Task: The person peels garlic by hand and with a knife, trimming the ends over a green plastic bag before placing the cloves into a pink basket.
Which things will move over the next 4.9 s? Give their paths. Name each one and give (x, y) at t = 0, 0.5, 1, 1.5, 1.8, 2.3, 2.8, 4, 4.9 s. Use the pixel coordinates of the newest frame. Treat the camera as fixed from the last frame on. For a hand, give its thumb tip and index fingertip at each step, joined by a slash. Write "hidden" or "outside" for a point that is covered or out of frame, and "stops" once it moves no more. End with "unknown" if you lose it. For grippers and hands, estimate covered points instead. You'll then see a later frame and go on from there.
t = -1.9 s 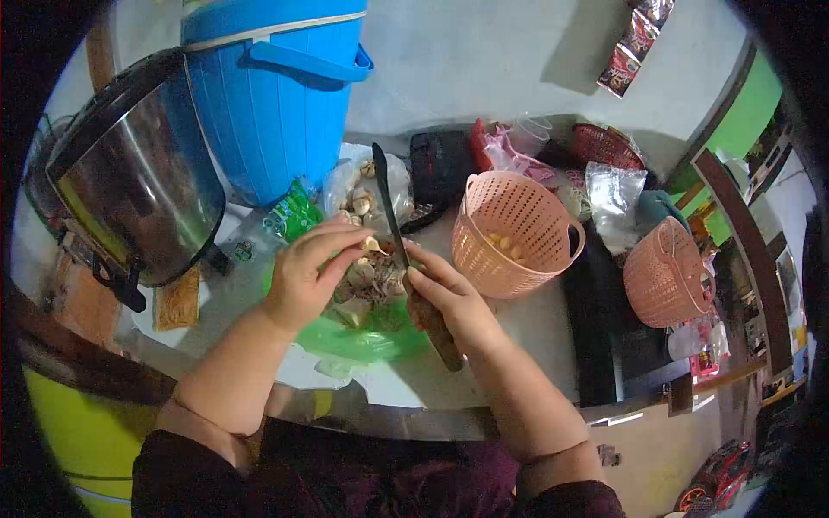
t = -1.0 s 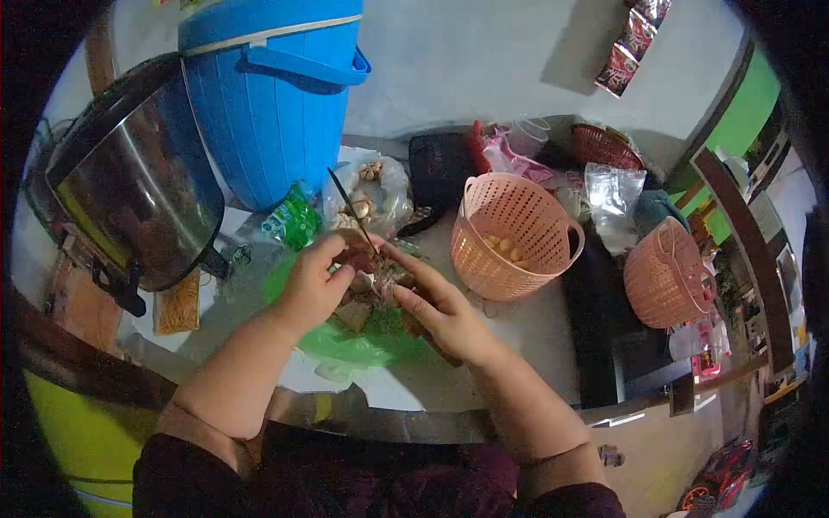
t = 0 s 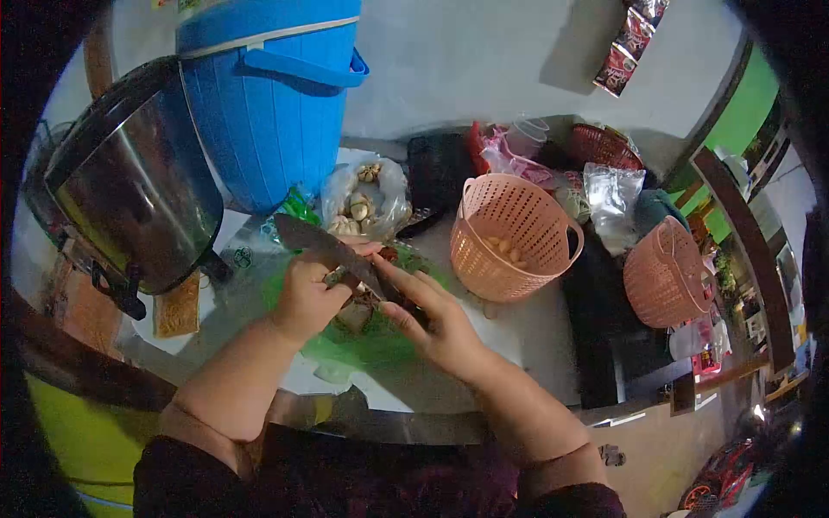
large kitchen knife: (367, 275) (368, 272) (398, 260) (386, 264) (386, 265) (384, 266) (372, 270) (367, 272) (398, 259)
garlic clove: (359, 275) (363, 280) (365, 254) (347, 235) (346, 229) (344, 226) (359, 263) (360, 276) (352, 239)
left hand: (353, 279)/(372, 249) (357, 277)/(373, 251) (360, 260)/(364, 241) (343, 246)/(349, 225) (340, 244)/(338, 218) (338, 240)/(335, 218) (355, 270)/(367, 250) (358, 271)/(367, 250) (352, 250)/(353, 229)
right hand: (386, 312)/(383, 256) (390, 308)/(387, 257) (404, 289)/(397, 252) (395, 299)/(386, 260) (396, 293)/(389, 256) (391, 295)/(386, 259) (388, 310)/(386, 254) (387, 312)/(384, 254) (407, 285)/(400, 256)

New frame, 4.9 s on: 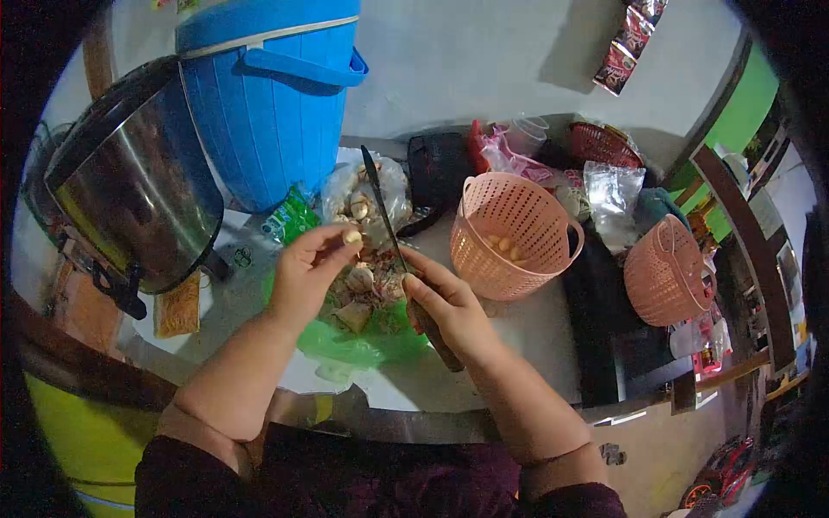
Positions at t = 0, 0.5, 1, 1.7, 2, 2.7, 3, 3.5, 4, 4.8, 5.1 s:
large kitchen knife: (399, 258) (378, 264) (371, 270) (373, 270) (368, 271) (406, 258) (401, 259) (371, 273) (387, 260) (394, 263) (382, 261)
garlic clove: (352, 237) (352, 236) (359, 256) (361, 278) (364, 285) (374, 263) (368, 252) (361, 261) (362, 260) (366, 247) (362, 252)
left hand: (353, 248)/(353, 228) (347, 250)/(352, 230) (352, 268)/(366, 243) (352, 275)/(370, 249) (355, 278)/(371, 254) (358, 268)/(372, 248) (354, 260)/(366, 238) (349, 267)/(371, 242) (348, 274)/(363, 230) (358, 258)/(365, 239) (346, 258)/(370, 244)
right hand: (408, 283)/(400, 254) (394, 296)/(384, 267) (389, 309)/(390, 255) (389, 308)/(386, 259) (391, 307)/(389, 260) (416, 281)/(404, 250) (413, 282)/(400, 254) (393, 309)/(388, 258) (405, 289)/(396, 254) (407, 283)/(399, 259) (399, 301)/(394, 263)

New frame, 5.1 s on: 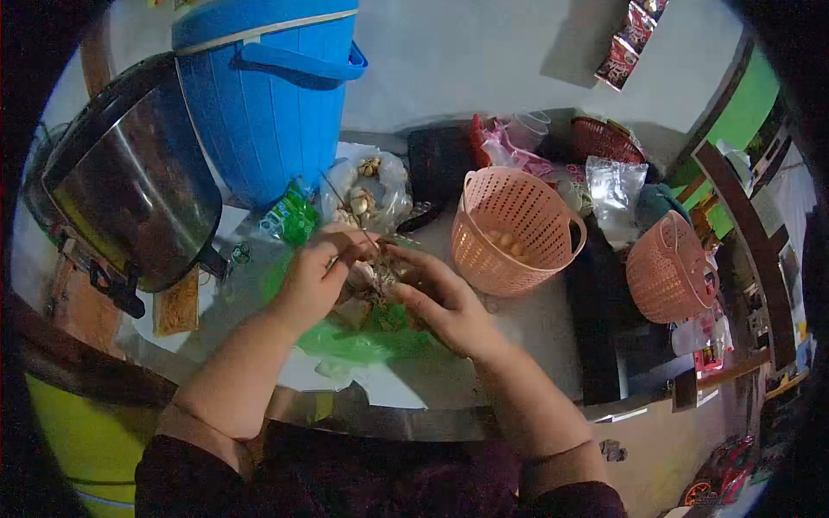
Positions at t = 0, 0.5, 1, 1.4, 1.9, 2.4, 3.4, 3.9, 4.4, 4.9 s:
large kitchen knife: (382, 256) (370, 265) (368, 264) (377, 260) (395, 253) (387, 254) (409, 247) (394, 255) (387, 255) (375, 257)
garlic clove: (361, 247) (358, 257) (362, 255) (365, 253) (378, 262) (376, 261) (365, 252) (355, 234) (361, 241) (363, 252)
left hand: (346, 254)/(370, 239) (358, 255)/(375, 244) (358, 257)/(373, 247) (354, 260)/(368, 249) (368, 266)/(379, 257) (365, 267)/(374, 251) (355, 248)/(371, 243) (345, 240)/(352, 223) (351, 244)/(349, 233) (361, 253)/(350, 252)
right hand: (399, 298)/(394, 258) (392, 304)/(389, 250) (392, 302)/(389, 250) (395, 299)/(389, 248) (404, 286)/(397, 249) (399, 292)/(392, 252) (415, 273)/(408, 239) (406, 283)/(394, 256) (401, 294)/(393, 244) (396, 303)/(383, 256)

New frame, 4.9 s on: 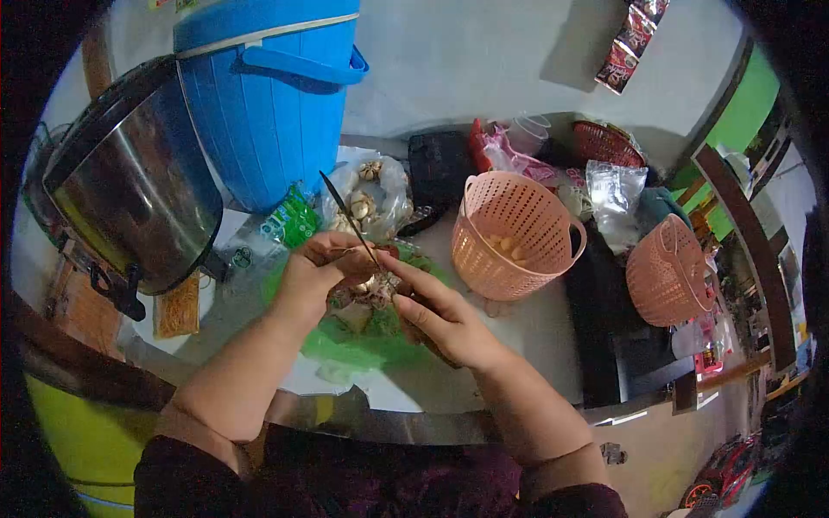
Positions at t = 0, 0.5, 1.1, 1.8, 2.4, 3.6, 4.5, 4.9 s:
large kitchen knife: (376, 262) (375, 265) (372, 265) (398, 253) (420, 249) (372, 271) (406, 259) (391, 269)
garlic clove: (364, 256) (367, 258) (365, 264) (378, 272) (378, 267) (366, 277) (375, 269) (372, 270)
left hand: (361, 258)/(351, 257) (360, 258)/(351, 256) (352, 261)/(350, 253) (370, 267)/(380, 258) (364, 263)/(378, 261) (364, 267)/(381, 254) (367, 266)/(382, 257) (367, 266)/(379, 235)
right hand: (397, 308)/(384, 261) (393, 311)/(384, 261) (395, 302)/(385, 253) (409, 291)/(401, 252) (424, 275)/(416, 239) (394, 308)/(389, 256) (415, 283)/(405, 252) (403, 297)/(391, 263)

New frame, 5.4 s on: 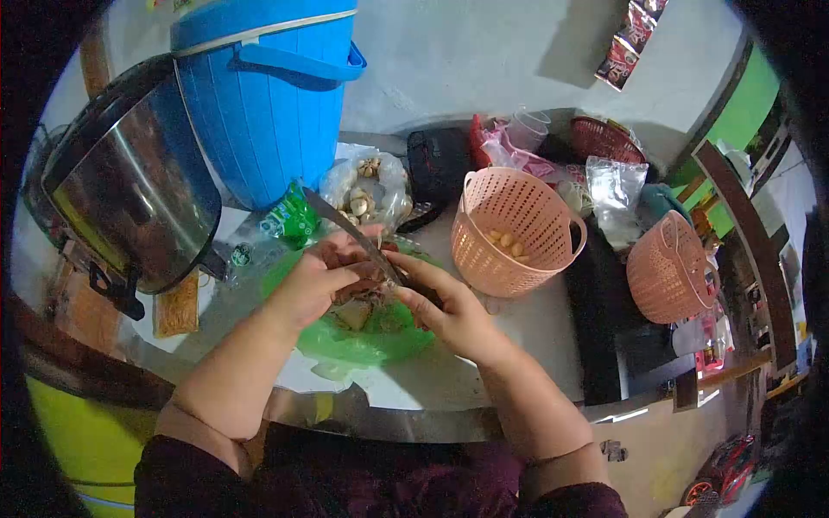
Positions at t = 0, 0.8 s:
garlic clove: (369, 272) (367, 249)
left hand: (365, 269)/(377, 228) (353, 250)/(362, 238)

